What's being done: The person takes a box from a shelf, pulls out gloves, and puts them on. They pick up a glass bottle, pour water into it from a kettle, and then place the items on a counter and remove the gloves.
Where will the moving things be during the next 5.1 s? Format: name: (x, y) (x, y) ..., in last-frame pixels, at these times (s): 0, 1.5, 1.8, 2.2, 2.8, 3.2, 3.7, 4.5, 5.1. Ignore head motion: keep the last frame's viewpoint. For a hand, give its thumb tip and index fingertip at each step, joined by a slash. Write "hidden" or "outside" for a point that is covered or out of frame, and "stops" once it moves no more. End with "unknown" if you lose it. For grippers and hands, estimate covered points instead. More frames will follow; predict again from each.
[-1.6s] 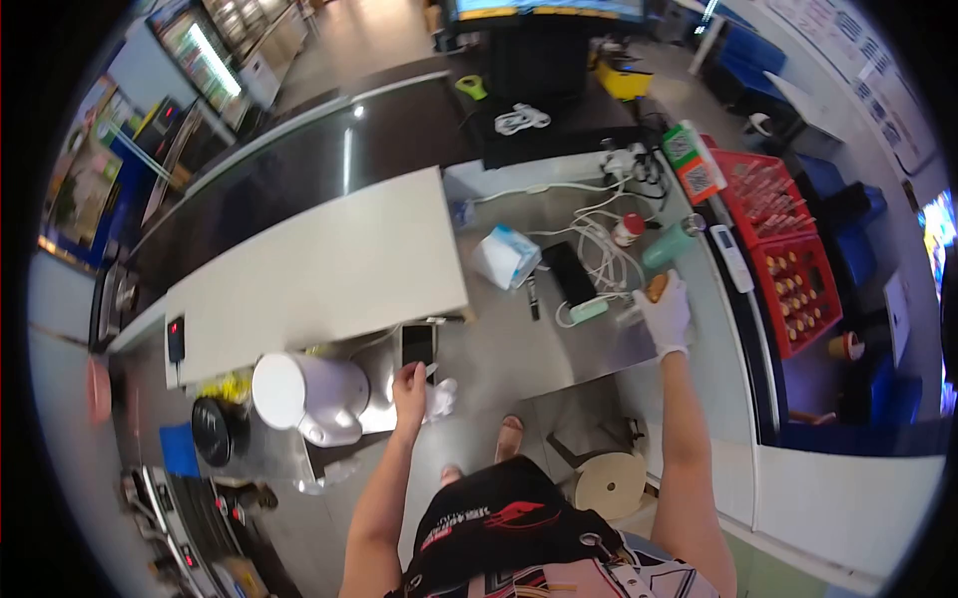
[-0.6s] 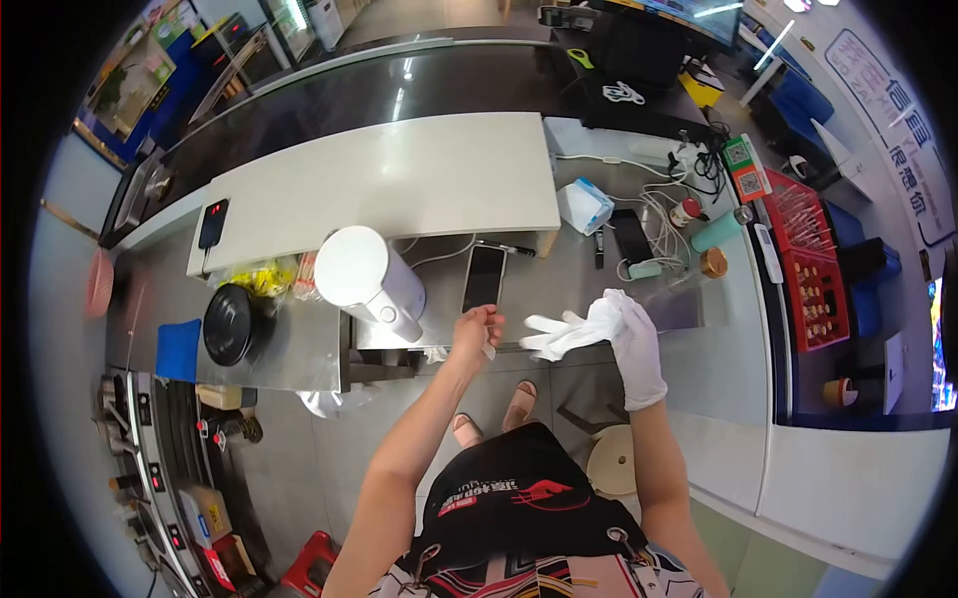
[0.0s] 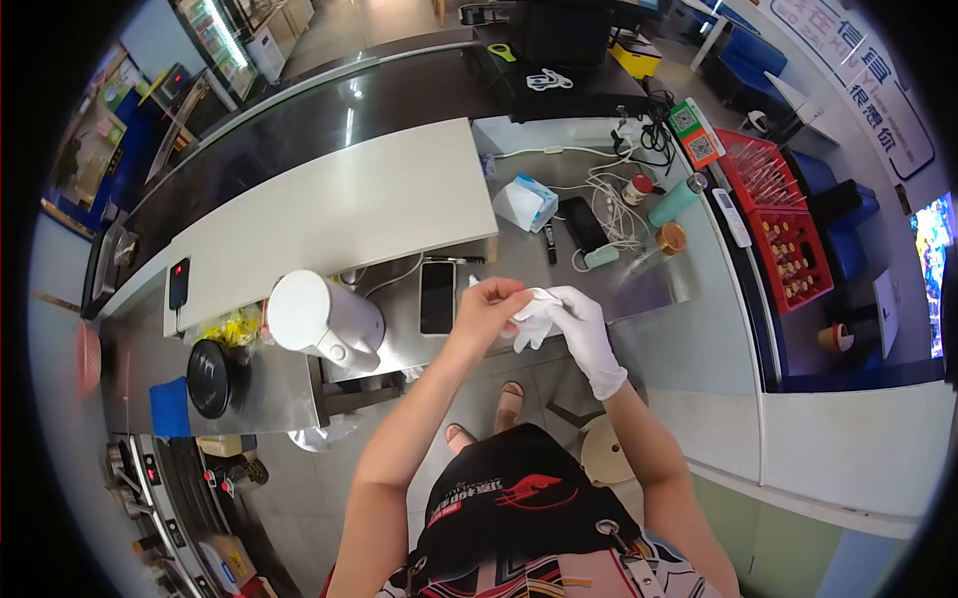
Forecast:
white disposable glove: (534, 317) (361, 493) (385, 474) (366, 462) hidden hidden hidden hidden hidden
left hand: (525, 293)/(524, 293) (375, 493)/(372, 483) (378, 485)/(373, 470) (373, 470)/(369, 461) (296, 492)/(302, 469) (257, 567)/(251, 546) (251, 579)/(256, 567) (308, 592)/(300, 595) outside
right hand: (551, 307)/(541, 297) (384, 511)/(378, 508) (390, 491)/(391, 490) (362, 486)/(362, 486) (333, 530)/(339, 527) (308, 595)/(307, 589) outside outside/(286, 597) outside

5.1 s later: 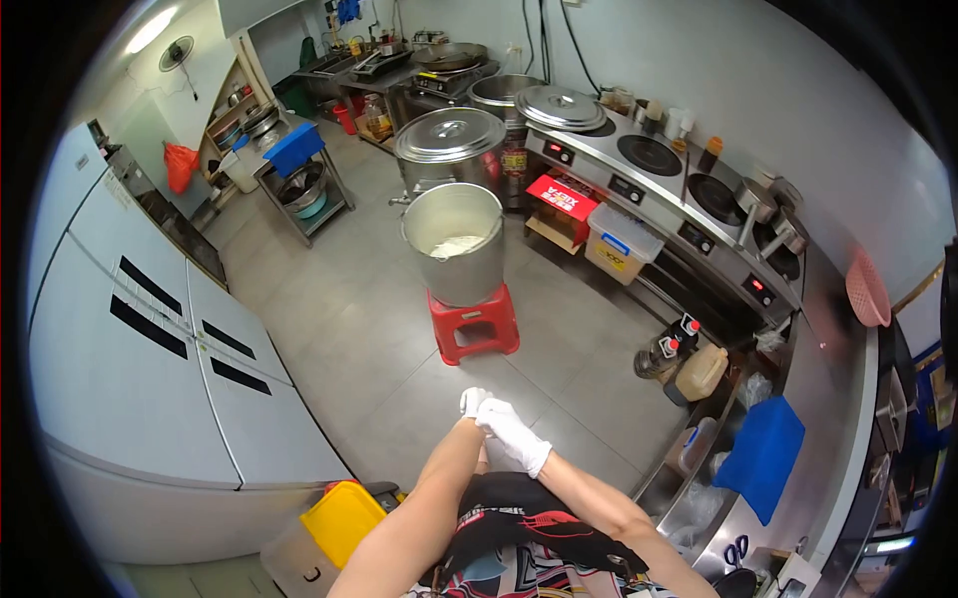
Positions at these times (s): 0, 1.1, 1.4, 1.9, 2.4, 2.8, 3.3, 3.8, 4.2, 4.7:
left hand: (480, 417)/(471, 413) (305, 351)/(302, 360) (232, 305)/(244, 306) (190, 282)/(197, 271) (190, 275)/(190, 265) (181, 241)/(185, 249) (205, 204)/(200, 206) (203, 210)/(201, 211) (191, 236)/(192, 237) (184, 266)/(186, 266)
right hand: (479, 418)/(481, 420) (273, 331)/(270, 327) (241, 308)/(234, 306) (202, 266)/(203, 266) (202, 238)/(203, 235) (203, 221)/(200, 220) (196, 194)/(189, 208) (179, 216)/(180, 222) (180, 266)/(181, 260) (186, 300)/(186, 299)

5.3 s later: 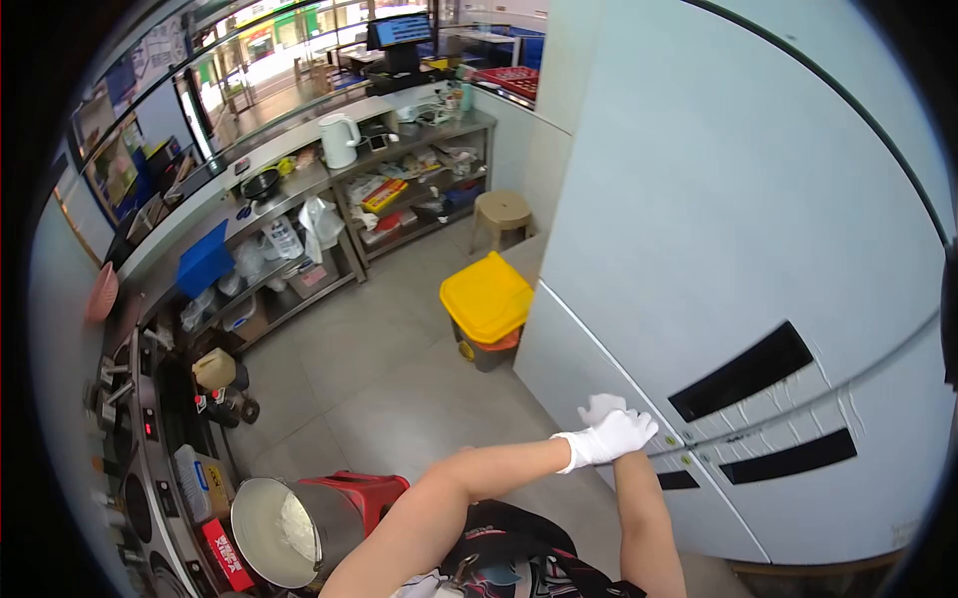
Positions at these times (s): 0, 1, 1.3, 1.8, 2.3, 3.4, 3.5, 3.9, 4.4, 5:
clear glass bottle: hidden (457, 107) (457, 107) (457, 107) (457, 107) (431, 97) (420, 92) (396, 111) (353, 140) (327, 154)
round wooden bottle lid: hidden (458, 94) (458, 94) (458, 94) (458, 94) (440, 85) (433, 79) (389, 104) (373, 101) (373, 104)
left hand: (627, 428)/(631, 422) (394, 183)/(395, 173) (348, 150)/(356, 147) (390, 132)/(388, 136) (418, 122)/(417, 127) (436, 82)/(443, 89) (421, 80)/(433, 86) (401, 97)/(390, 99) (363, 120)/(349, 127) (335, 135)/(318, 141)
right hand: (582, 403)/(595, 400) (390, 156)/(387, 166) (363, 126)/(364, 125) (365, 138)/(367, 136) (396, 114)/(394, 115) (438, 81)/(433, 79) (432, 75)/(424, 72) (389, 93)/(386, 99) (370, 97)/(373, 94) (343, 120)/(345, 120)

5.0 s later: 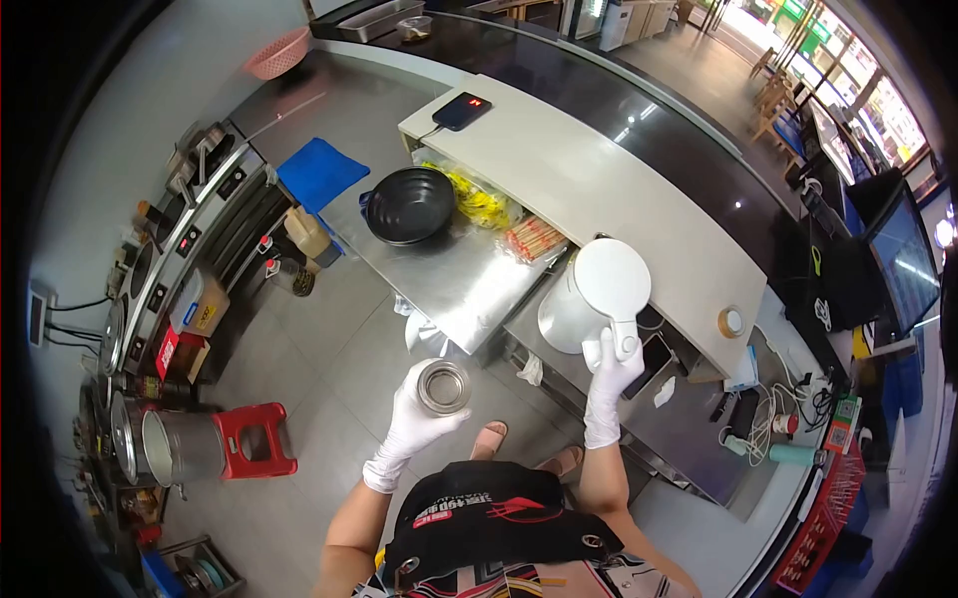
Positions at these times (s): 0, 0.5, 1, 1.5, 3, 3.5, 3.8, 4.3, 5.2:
clear glass bottle: (442, 389) (475, 350) (504, 366) (493, 371) (490, 379) (491, 383) (494, 386) (495, 389) (503, 391)
white electric kettle: (596, 296) (613, 337) (582, 401) (565, 402) (562, 410) (565, 416) (566, 423) (565, 428) (572, 428)
left hand: (467, 412)/(440, 364) (484, 376)/(467, 327) (500, 389)/(490, 344) (486, 392)/(476, 348) (483, 404)/(474, 356) (484, 409)/(474, 360) (486, 411)/(477, 364) (486, 414)/(478, 369) (494, 416)/(488, 370)
right hand: (607, 331)/(614, 334) (651, 390)/(662, 385) (610, 442)/(624, 430) (589, 442)/(604, 430) (584, 454)/(599, 440) (588, 461)/(603, 447) (589, 468)/(602, 455) (587, 473)/(603, 461) (595, 471)/(611, 464)

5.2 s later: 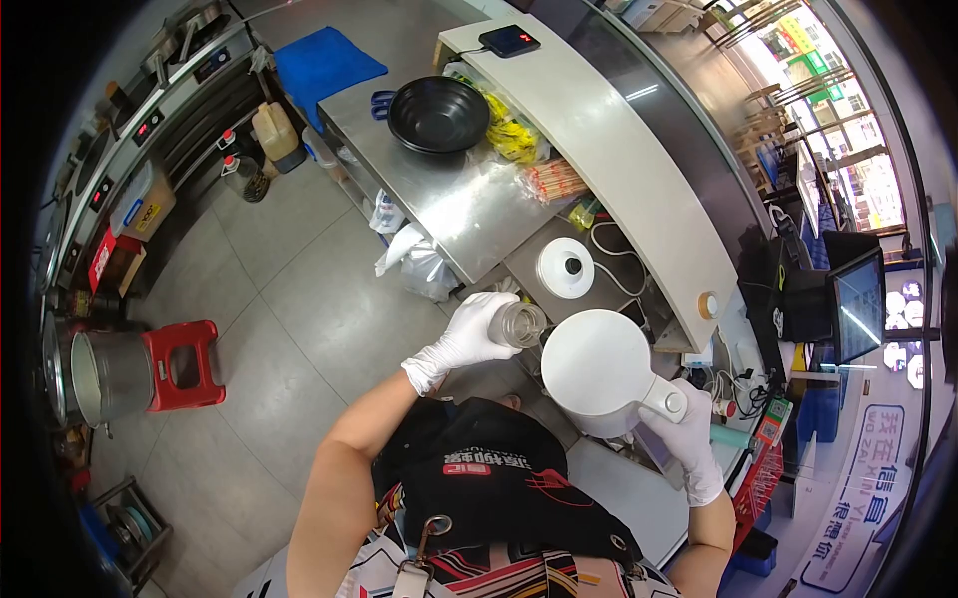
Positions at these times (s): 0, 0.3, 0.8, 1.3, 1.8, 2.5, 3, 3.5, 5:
clear glass bottle: (515, 326) (517, 327) (525, 327) (552, 300) (490, 302) (533, 336) (681, 408) (718, 463) (717, 457)
white electric kettle: (599, 371) (601, 372) (602, 374) (617, 343) (618, 262) (598, 256) stops
left hand: (513, 351)/(515, 301) (515, 351)/(517, 302) (525, 353)/(528, 302) (565, 330)/(564, 282) (522, 330)/(511, 280) (559, 368)/(560, 313) (687, 432)/(706, 405) (720, 478)/(732, 463) (614, 369)/(607, 356)
right hand: (641, 411)/(654, 405) (643, 411)/(654, 405) (642, 414)/(654, 405) (658, 390)/(661, 386) (646, 308)/(650, 308) (681, 316)/(700, 306) (664, 432)/(670, 426) (627, 517)/(622, 517) (652, 340)/(664, 333)

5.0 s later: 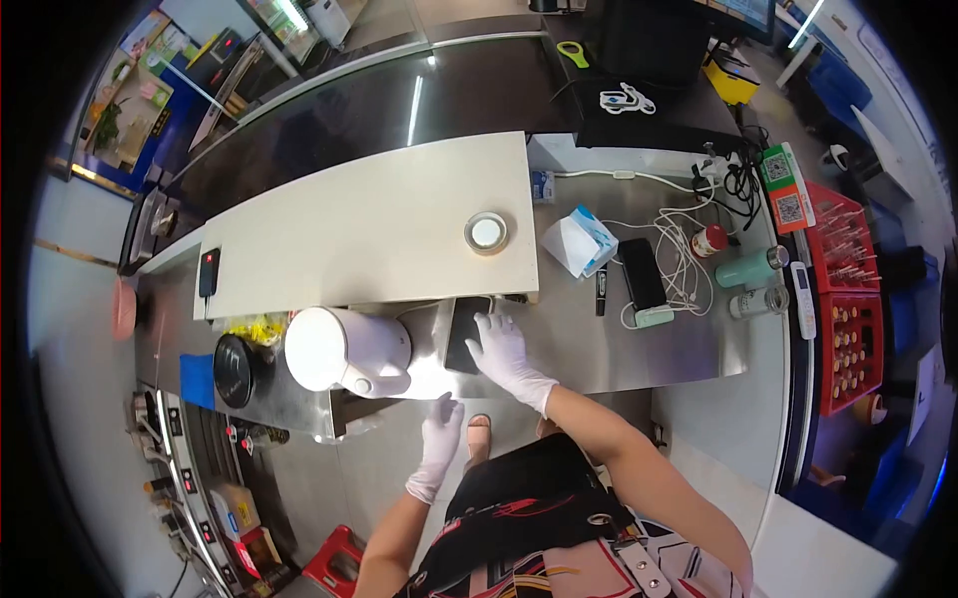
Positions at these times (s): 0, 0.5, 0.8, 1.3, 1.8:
round wooden bottle lid: (486, 232) (536, 267) (731, 347) (731, 336) (731, 336)
left hand: (459, 408)/(450, 396) (452, 446)/(452, 432) (429, 460)/(422, 453) (393, 484)/(407, 482) (235, 540)/(240, 504)
right hand: (472, 339)/(480, 316) (527, 283)/(546, 248) (719, 341)/(738, 342) (673, 343)/(665, 350) (187, 493)/(187, 519)

